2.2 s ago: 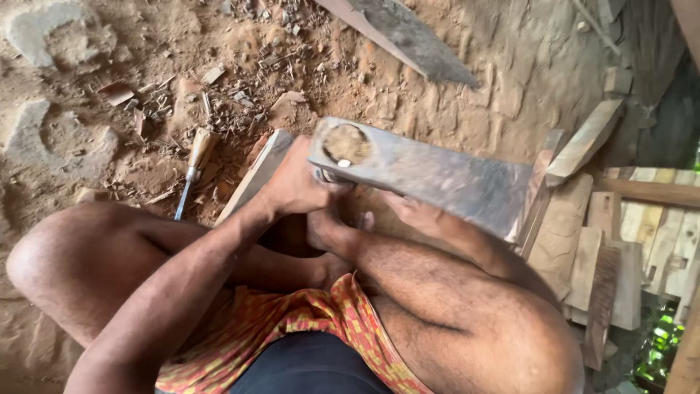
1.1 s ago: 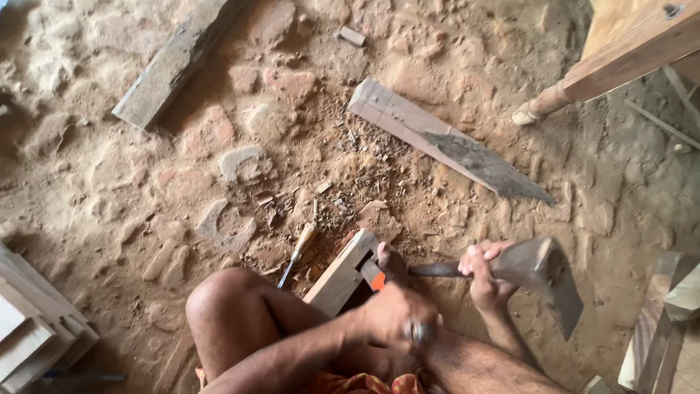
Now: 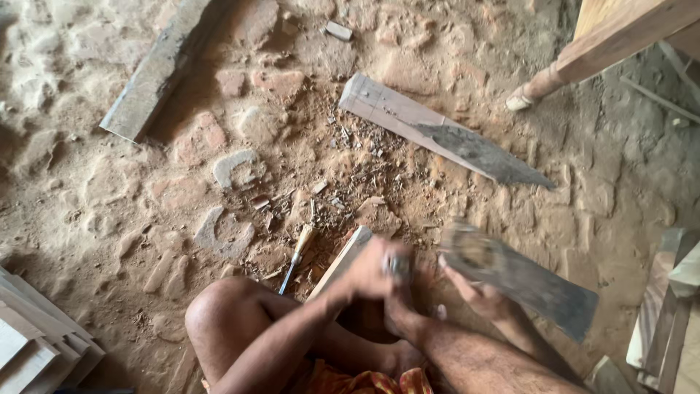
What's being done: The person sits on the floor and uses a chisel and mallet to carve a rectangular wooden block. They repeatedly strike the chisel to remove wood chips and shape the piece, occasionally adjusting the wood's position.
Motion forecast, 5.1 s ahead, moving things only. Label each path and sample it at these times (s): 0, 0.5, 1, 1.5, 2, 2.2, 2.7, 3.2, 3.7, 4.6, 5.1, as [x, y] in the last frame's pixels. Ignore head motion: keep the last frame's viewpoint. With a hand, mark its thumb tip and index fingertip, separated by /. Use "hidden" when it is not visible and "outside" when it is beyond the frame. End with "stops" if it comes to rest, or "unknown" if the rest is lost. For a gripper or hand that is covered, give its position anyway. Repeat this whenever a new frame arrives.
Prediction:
steel adze with dark handle: [510, 274] [522, 278] [550, 283] [581, 295] [577, 297] [572, 299] [500, 307] [520, 313] [524, 299] [474, 278] [519, 257]
wide chisel with orange shoulder: [394, 265] [397, 298] [401, 296] [397, 255] [404, 259] [408, 263] [404, 262] [401, 261] [398, 260] [404, 248] [408, 242]
left hand: [405, 272]/[402, 267] [420, 303]/[424, 285] [434, 343]/[442, 324] [415, 258]/[401, 265] [426, 263]/[403, 263] [431, 267]/[417, 269] [422, 286]/[423, 263] [412, 282]/[409, 266] [418, 282]/[422, 265] [416, 268]/[422, 253] [423, 249]/[419, 247]
right hand: [454, 265]/[461, 274] [457, 250]/[472, 252] [475, 259]/[495, 260] [507, 268]/[530, 268] [455, 270]/[471, 266] [415, 278]/[422, 272] [377, 294]/[377, 288] [372, 299]/[371, 291] [469, 304]/[477, 297] [455, 276]/[458, 269] [460, 250]/[474, 244]

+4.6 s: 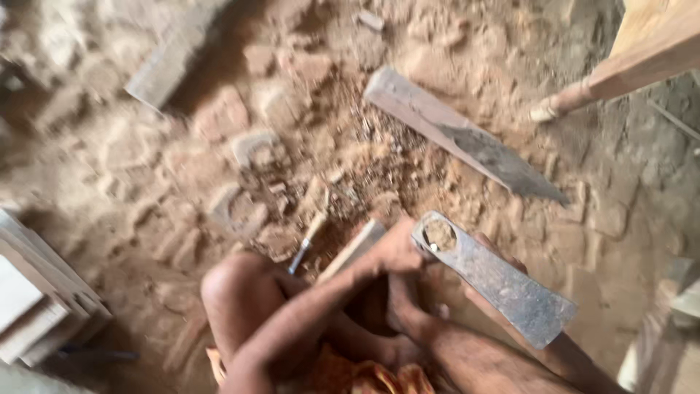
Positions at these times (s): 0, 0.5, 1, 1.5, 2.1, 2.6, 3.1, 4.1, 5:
steel adze with dark handle: [490, 276] [537, 260] [551, 262] [546, 275] [540, 281] [549, 277] [548, 276] [525, 263] [556, 273]
wide chisel with orange shoulder: [424, 240] [424, 234] [401, 262] [437, 261] [409, 221] [422, 259] [383, 181] hidden [298, 214]
left hand: [433, 260]/[441, 246] [442, 242]/[438, 240] [463, 262]/[457, 260] [447, 282]/[450, 271] [432, 258]/[435, 253] [433, 281]/[431, 268] [400, 196]/[387, 178] [334, 167]/[328, 177] [338, 212]/[330, 198]
right hand: [470, 272]/[474, 265] [478, 247]/[493, 243] [489, 244]/[504, 239] [484, 247]/[499, 245] [481, 250]/[496, 247] [489, 242]/[501, 241] [483, 243]/[494, 244] [470, 240]/[476, 241] [485, 247]/[500, 242]

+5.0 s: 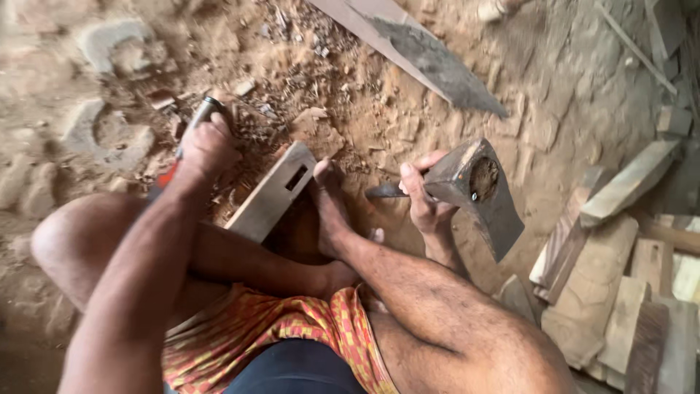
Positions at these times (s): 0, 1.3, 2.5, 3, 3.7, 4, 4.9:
steel adze with dark handle: [476, 188] [511, 252] [467, 237] [530, 313] [348, 193] [379, 202] [406, 204]
narrow chisel with wooden handle: hidden [293, 126] [264, 112] [299, 155] hidden hidden hidden
left hand: [243, 135]/[233, 119] [327, 133]/[311, 137] [299, 130]/[266, 99] [332, 167]/[314, 164] [316, 206]/[324, 175] [320, 190]/[332, 175] [330, 179]/[332, 175]
right hand: [408, 166]/[423, 159] [329, 165]/[305, 172] [326, 166]/[320, 166] [306, 190]/[316, 175] [343, 218]/[341, 197] [352, 218]/[345, 203] [369, 191]/[364, 175]

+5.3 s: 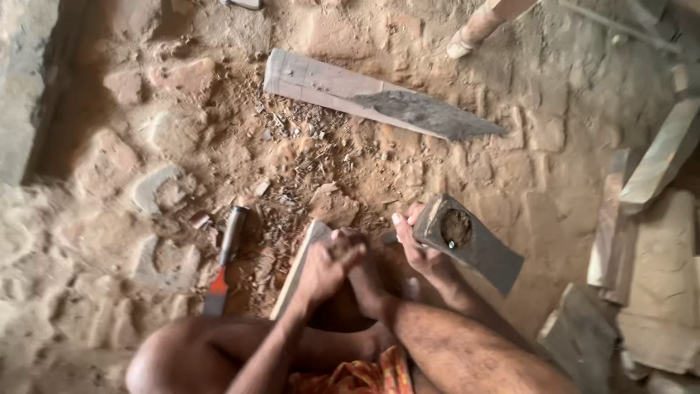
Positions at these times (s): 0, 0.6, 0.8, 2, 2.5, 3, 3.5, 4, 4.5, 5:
steel adze with dark handle: [462, 236] [473, 245] [487, 236] [518, 280] [432, 297] [479, 277] [469, 247] [470, 219] [478, 210] [477, 212]
narrow chisel with wooden handle: [334, 247] [335, 258] [322, 288] [327, 250] [332, 278] [342, 262] [350, 198] [348, 240] [334, 252] [318, 270]
left hand: [364, 243]/[355, 240] [360, 255]/[352, 257] [349, 288]/[338, 291] [362, 256]/[343, 253] [354, 284]/[342, 277] [346, 271]/[352, 259] [366, 203]/[357, 216] [361, 246]/[350, 259] [347, 261]/[344, 264] [328, 275]/[332, 256]
right hand: [399, 218]/[409, 224] [403, 220]/[416, 221] [414, 229]/[430, 230] [436, 237]/[457, 235] [397, 283]/[399, 274] [366, 280]/[362, 265] [401, 239]/[405, 233] [404, 214]/[416, 212] [413, 207]/[424, 203] [413, 210]/[425, 206]

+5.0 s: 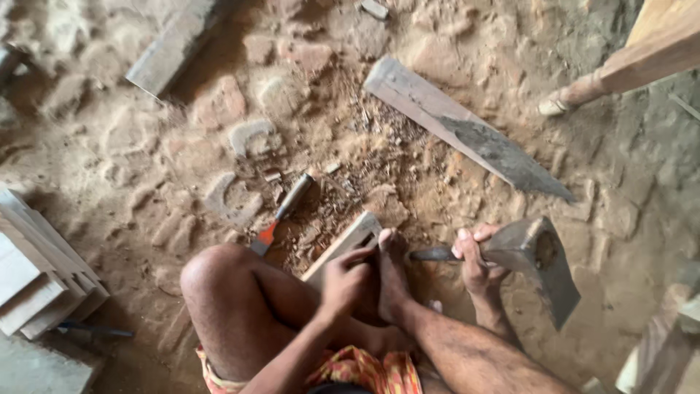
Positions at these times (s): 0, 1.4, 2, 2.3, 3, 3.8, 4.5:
steel adze with dark handle: [533, 257] [564, 320] [568, 323] [572, 324] [553, 314] [577, 318] [550, 311]
narrow chisel with wooden handle: [355, 260] [367, 272] [342, 212] [321, 227] [326, 236] [378, 214] [406, 209]
left hand: [363, 268]/[372, 253] [359, 286]/[360, 277] [395, 242]/[406, 205] [385, 231]/[369, 210] [360, 239]/[373, 225] [405, 221]/[389, 222] [423, 219]/[412, 218]
right hand: [467, 235]/[481, 235] [491, 273]/[512, 277] [486, 275]/[508, 277] [488, 276]/[510, 280] [480, 270]/[502, 272] [492, 276]/[514, 279] [473, 268]/[492, 267]

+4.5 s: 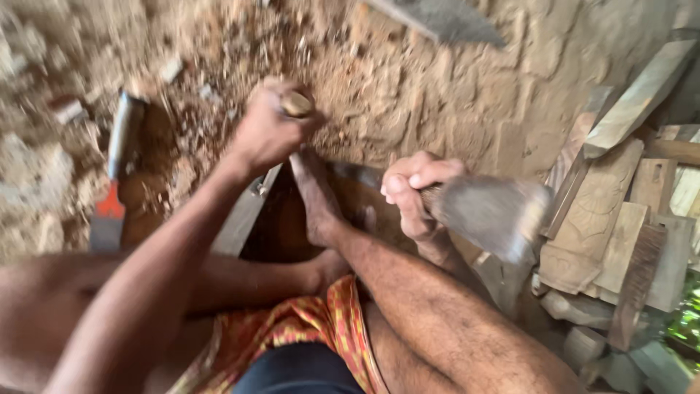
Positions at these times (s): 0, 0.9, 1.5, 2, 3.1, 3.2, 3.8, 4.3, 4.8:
steel adze with dark handle: [487, 213] [488, 191] [338, 159] [452, 210] [401, 223] [423, 242] [426, 257] [462, 247] [522, 244]
narrow chisel with wooden handle: [294, 107] [300, 169] [307, 149] [313, 133] [283, 175] [283, 173] [262, 213] [290, 170] [248, 143]
left hand: [322, 117]/[308, 117] [314, 183]/[305, 169] [300, 170]/[301, 151] [324, 157]/[317, 145] [302, 185]/[299, 156] [304, 185]/[304, 167] [298, 189]/[286, 187] [313, 164]/[301, 165] [303, 146]/[283, 154]
right hand: [393, 177]/[416, 173] [287, 192]/[289, 182] [330, 164]/[331, 150] [379, 172]/[390, 171] [350, 202]/[359, 192] [374, 204]/[381, 193] [366, 214]/[372, 199] [288, 186]/[293, 174] [272, 179]/[277, 167]

